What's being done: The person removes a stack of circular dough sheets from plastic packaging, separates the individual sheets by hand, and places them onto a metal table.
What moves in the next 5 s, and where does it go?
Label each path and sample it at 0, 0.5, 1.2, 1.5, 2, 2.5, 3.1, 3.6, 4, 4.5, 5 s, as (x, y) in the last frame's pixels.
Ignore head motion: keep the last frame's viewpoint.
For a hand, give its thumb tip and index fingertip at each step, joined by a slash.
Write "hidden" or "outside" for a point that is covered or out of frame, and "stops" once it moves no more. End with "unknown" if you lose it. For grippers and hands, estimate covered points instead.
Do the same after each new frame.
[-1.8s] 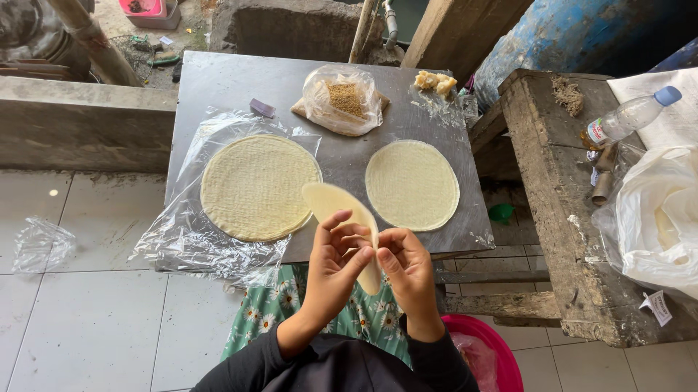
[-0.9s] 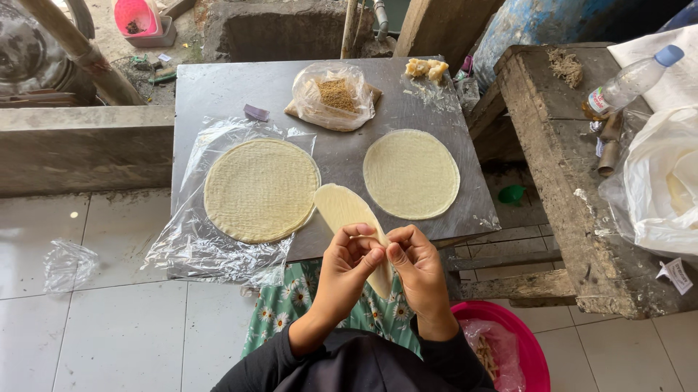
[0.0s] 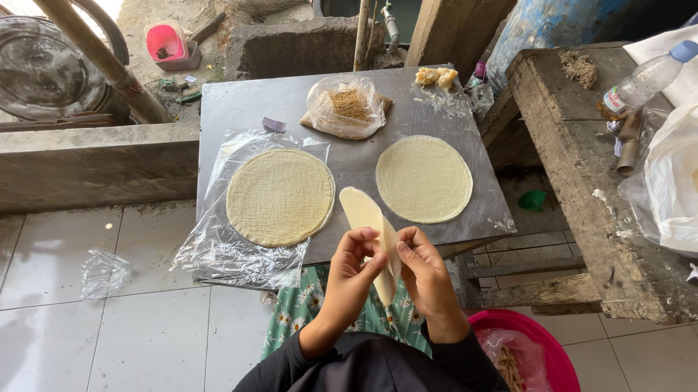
thin round dough sheet: (388, 242) (390, 245) (406, 239) (461, 179) (423, 180) stops
thin round dough sheet: (368, 233) (367, 244) (355, 254) (260, 247) (261, 251) (293, 254) (318, 254) (351, 214) (361, 229) stops
left hand: (384, 255)/(376, 234) (354, 247)/(361, 233) (318, 242)/(320, 223) (215, 243)/(225, 216) (224, 245)/(229, 220) (262, 240)/(267, 218) (296, 233)/(300, 215) (349, 226)/(352, 204) (383, 241)/(376, 217) (393, 252)/(377, 221) (394, 256)/(378, 219)
right hand: (404, 244)/(399, 242) (409, 233)/(383, 225) (436, 211)/(429, 226) (518, 140)/(506, 154) (394, 187)/(400, 188) (390, 198)/(395, 194) (382, 202)/(391, 193) (364, 255)/(372, 236) (389, 244)/(385, 243) (394, 238)/(387, 243) (394, 239)/(392, 236)

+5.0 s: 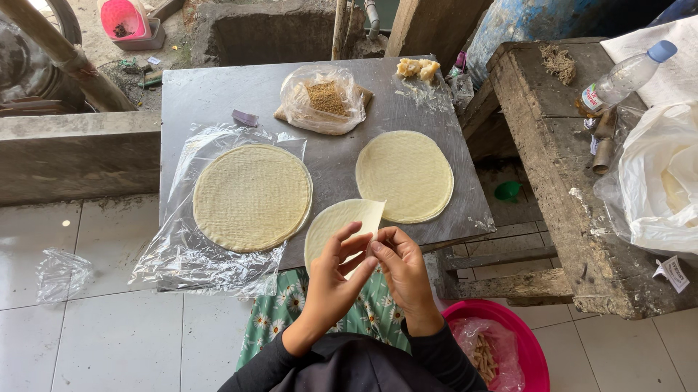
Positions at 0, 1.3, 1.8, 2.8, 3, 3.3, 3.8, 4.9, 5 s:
thin round dough sheet: hidden (368, 269) (383, 275) (441, 129) (401, 175) (399, 168) (404, 170) (403, 179) (404, 180)
thin round dough sheet: (342, 237) (339, 264) (333, 279) (212, 293) (208, 288) (209, 289) (222, 283) (230, 282) (229, 281)
left hand: (376, 263)/(359, 223) (342, 247)/(342, 229) (301, 245)/(312, 223) (165, 270)/(159, 241) (161, 271)/(153, 244) (179, 265)/(166, 236) (197, 260)/(182, 233) stops
right hand: (376, 242)/(374, 239) (375, 247)/(359, 243) (416, 253)/(405, 252) (427, 144)/(421, 146) (384, 188)/(383, 188) (383, 196)/(381, 194) (381, 206)/(379, 201) (423, 148)/(428, 144) (424, 149)/(430, 146)

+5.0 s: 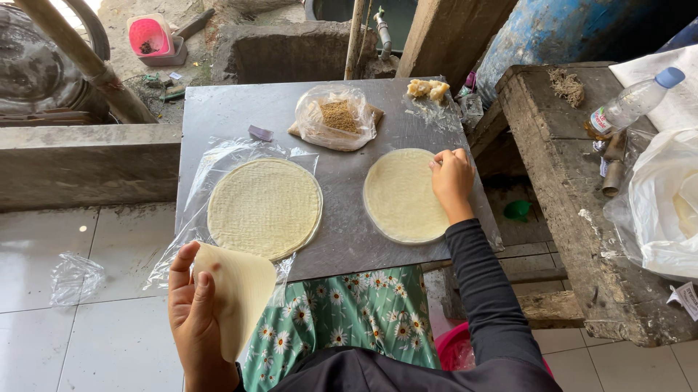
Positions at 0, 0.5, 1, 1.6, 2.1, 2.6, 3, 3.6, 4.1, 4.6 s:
thin round dough sheet: (236, 292) (237, 293) (235, 294) (238, 295) (396, 248) (420, 188) (408, 192) stops
left hand: (207, 272)/(194, 244) (211, 270)/(199, 243) (210, 273)/(197, 247) (215, 274)/(201, 245) (412, 218)/(413, 196) (389, 148)/(390, 128) (377, 159)/(380, 149) (380, 161)/(380, 145) (226, 235)/(207, 216) (242, 267)/(217, 245)
right hand: (431, 164)/(437, 160) (430, 163)/(433, 161) (423, 158)/(425, 155) (427, 156)/(433, 145) (412, 236)/(398, 213) (454, 170)/(453, 167) (438, 175)/(443, 173) (441, 173)/(449, 170) (355, 214)/(358, 199) (270, 248)/(268, 239)

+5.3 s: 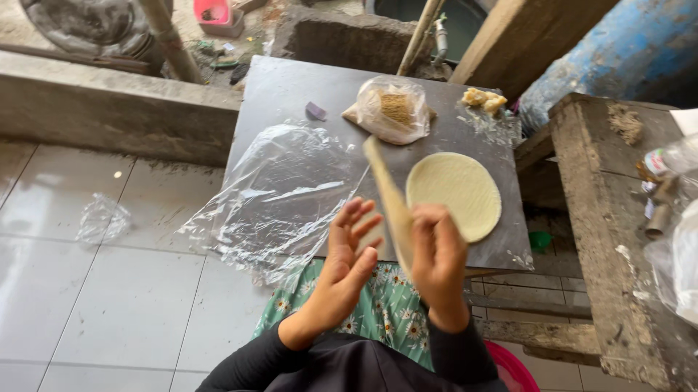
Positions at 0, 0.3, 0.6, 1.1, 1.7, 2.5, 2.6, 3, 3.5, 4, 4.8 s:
thick stack of round dough sheets: (392, 207) (398, 234) (399, 246) (396, 248) (389, 258) (395, 344) (392, 342) (355, 320) (374, 322) (388, 322) (260, 242)
thin round dough sheet: hidden hidden hidden hidden hidden hidden hidden (364, 322) (392, 321) (440, 316) (515, 167)
left hand: (373, 254)/(357, 204) (419, 283)/(401, 226) (417, 278)/(402, 232) (400, 275)/(395, 238) (391, 284)/(384, 253) (400, 361)/(388, 319) (390, 351)/(376, 307) (351, 311)/(353, 293) (365, 325)/(372, 301) (349, 297)/(372, 291) (208, 261)/(227, 232)
right hand: (421, 222)/(417, 226) (424, 257)/(418, 252) (417, 266)/(413, 264) (410, 269)/(413, 272) (390, 296)/(400, 292) (413, 341)/(406, 338) (411, 333)/(404, 328) (367, 313)/(365, 311) (411, 307)/(388, 300) (475, 280)/(463, 279) (556, 130)/(551, 138)

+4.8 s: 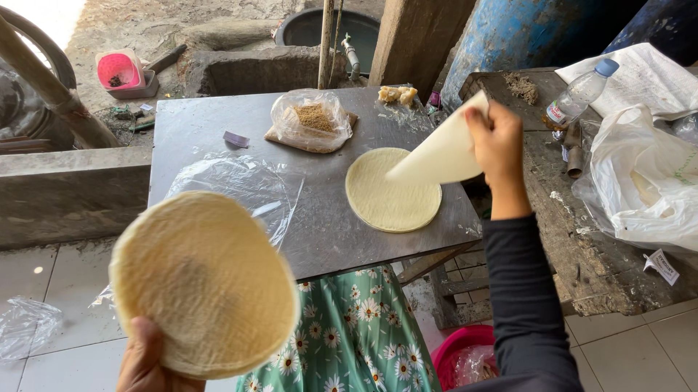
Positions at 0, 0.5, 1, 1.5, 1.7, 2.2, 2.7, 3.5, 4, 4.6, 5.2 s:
thick stack of round dough sheets: (204, 285) (217, 281) (256, 270) (246, 249) (248, 248) (243, 242) (239, 244) (244, 247) (291, 221) (326, 203) (339, 207)
thin round dough sheet: (442, 150) (399, 179) (393, 177) (397, 161) (381, 164) (390, 189) (402, 129) (397, 183) (388, 172) stops
left hand: (143, 320)/(164, 283) (160, 312)/(174, 283) (201, 292)/(219, 270) (191, 273)/(210, 252) (193, 272)/(212, 252) (191, 264)/(206, 243) (189, 266)/(202, 244) (196, 269)/(213, 251) (267, 239)/(278, 220) (271, 230)/(320, 198) (353, 240)/(331, 204)
right hand: (465, 108)/(464, 117) (386, 190)/(378, 186) (390, 179)/(391, 174) (398, 114)/(388, 118) (413, 120)/(402, 123) (414, 155)/(416, 157) (393, 152)/(387, 147) (370, 212)/(364, 201) (367, 215)/(357, 208) (330, 259)/(336, 237) (362, 240)/(355, 243)

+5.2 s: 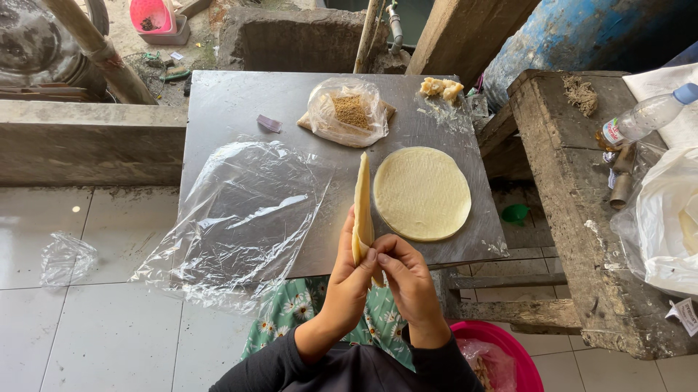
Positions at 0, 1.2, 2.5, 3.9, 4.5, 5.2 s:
thick stack of round dough sheets: (363, 216) (369, 237) (263, 264) (284, 249) (310, 234) (358, 212)
thin round dough sheet: hidden (396, 229) (482, 198) (422, 191) (421, 191) (422, 201)
left hand: (374, 251)/(355, 208) (350, 248)/(363, 226) (203, 279)/(230, 255) (234, 263)/(255, 241) (271, 244)/(288, 223) (325, 229)/(342, 202)
right hand: (383, 254)/(376, 255) (413, 218)/(397, 214) (526, 155)/(525, 167) (394, 215)/(401, 210) (396, 228)/(398, 214) (352, 266)/(361, 237)

